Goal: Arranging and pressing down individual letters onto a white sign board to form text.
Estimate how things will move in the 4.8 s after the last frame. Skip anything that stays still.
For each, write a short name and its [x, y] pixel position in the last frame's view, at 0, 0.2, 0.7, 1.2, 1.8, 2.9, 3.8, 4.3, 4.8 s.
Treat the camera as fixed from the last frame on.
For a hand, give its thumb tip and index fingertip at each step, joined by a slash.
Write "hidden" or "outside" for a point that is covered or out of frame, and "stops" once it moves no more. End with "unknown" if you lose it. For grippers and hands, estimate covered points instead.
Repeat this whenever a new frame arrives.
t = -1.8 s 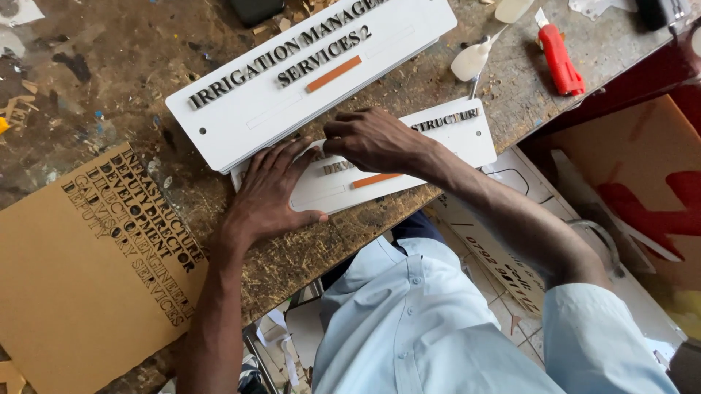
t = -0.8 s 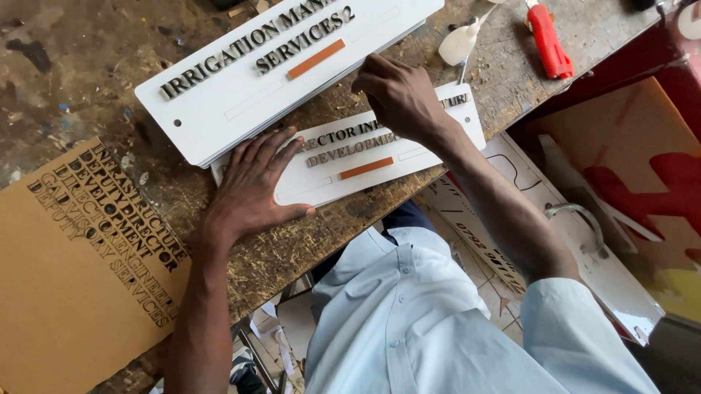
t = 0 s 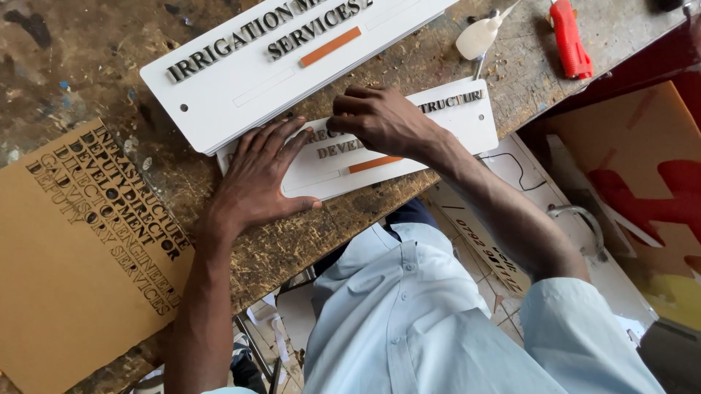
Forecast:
right hand: [341, 118]/[329, 129] [344, 118]/[331, 129] [361, 98]/[360, 97] [331, 122]/[336, 124] [379, 80]/[381, 76] [347, 107]/[350, 107] [343, 109]/[337, 104] [324, 131]/[313, 127] [321, 129]/[318, 129]

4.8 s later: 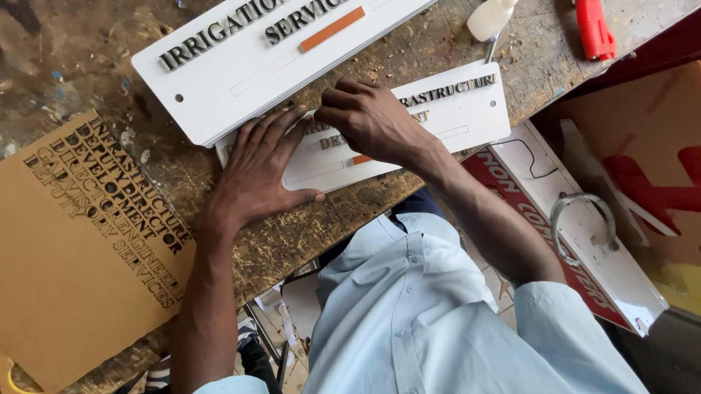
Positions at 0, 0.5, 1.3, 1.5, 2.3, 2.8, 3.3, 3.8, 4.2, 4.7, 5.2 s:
left hand: [324, 198]/[309, 115] [323, 199]/[309, 115] [329, 202]/[308, 126] [330, 205]/[308, 126] [324, 201]/[309, 116] [324, 203]/[308, 126] [324, 203]/[307, 129] [322, 206]/[311, 126] [325, 201]/[310, 115] [323, 202]/[311, 118] [320, 204]/[309, 126]
right hand: [321, 118]/[318, 118] [324, 118]/[316, 118] [321, 117]/[321, 119] [322, 117]/[319, 122] [323, 115]/[315, 117] [323, 119]/[324, 119] [328, 122]/[331, 117] [357, 92]/[362, 89] [403, 57]/[400, 59] [411, 51]/[411, 57] [335, 111]/[324, 119]

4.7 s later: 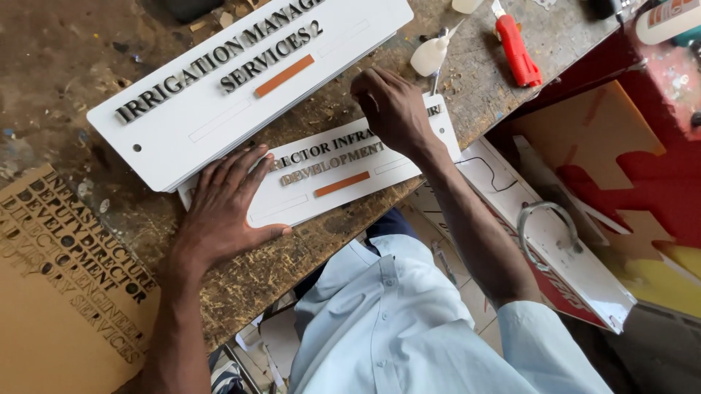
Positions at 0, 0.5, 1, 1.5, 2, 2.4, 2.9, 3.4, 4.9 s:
right hand: [359, 88]/[359, 93] [293, 146]/[283, 154] [297, 146]/[283, 157] [318, 111]/[327, 112] [285, 148]/[288, 152] [332, 90]/[328, 97] [290, 145]/[283, 147] [291, 148]/[281, 163] [287, 159]/[283, 158]

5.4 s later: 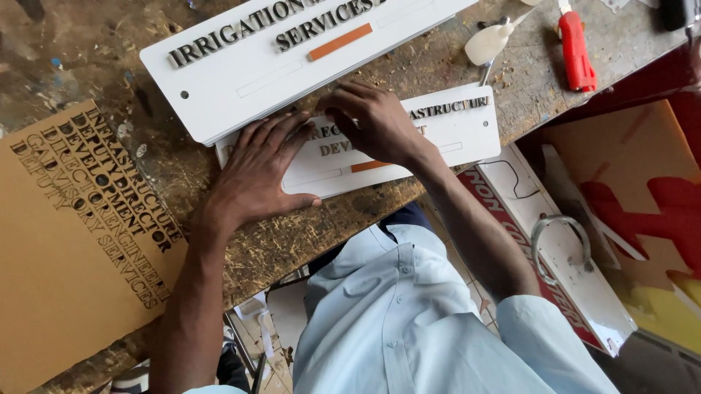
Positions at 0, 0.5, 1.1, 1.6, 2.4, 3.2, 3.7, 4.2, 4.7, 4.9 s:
white sign board lettered 'Deputy Director Infrastructure Development': [363, 148] [363, 148] [363, 148] [363, 148] [363, 148] [363, 148] [363, 148] [369, 142] [371, 145] [381, 144]
left hand: [323, 208]/[309, 135] [321, 205]/[311, 118] [320, 205]/[312, 122] [320, 204]/[313, 123] [322, 206]/[315, 124] [325, 203]/[317, 121] [329, 197]/[316, 112] [320, 197]/[305, 110] [250, 165]/[253, 118] [238, 165]/[253, 122]
right hand: [328, 115]/[322, 117] [329, 126]/[323, 125] [340, 136]/[328, 131] [383, 83]/[373, 66] [348, 141]/[341, 117] [373, 173]/[380, 172] [388, 148]/[386, 141] [341, 131]/[347, 130] [293, 145]/[290, 142] [288, 151]/[282, 148]

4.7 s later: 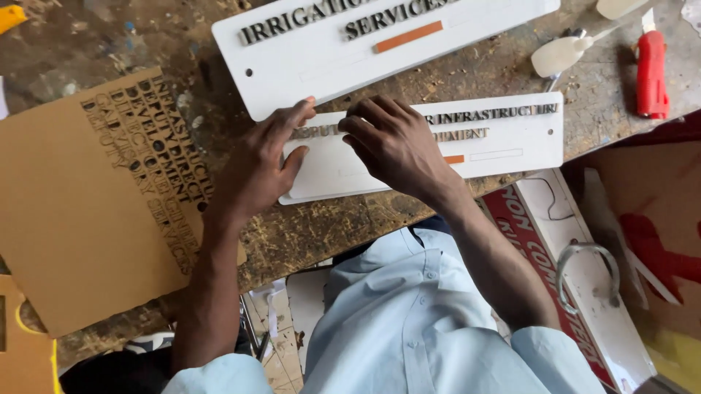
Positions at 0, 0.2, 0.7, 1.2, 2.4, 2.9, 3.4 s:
white sign board lettered 'Deputy Director Infrastructure Development': [422, 147] [432, 147] stops
left hand: [302, 151]/[315, 104] [290, 149]/[313, 109] [302, 170]/[308, 106] [306, 173]/[309, 102] [313, 174]/[314, 101] stops
right hand: [346, 136]/[345, 133] [339, 142]/[335, 138] [303, 142]/[301, 145] [306, 142]/[300, 144] [316, 143]/[300, 142] [308, 144]/[299, 145] [304, 149]/[299, 141]

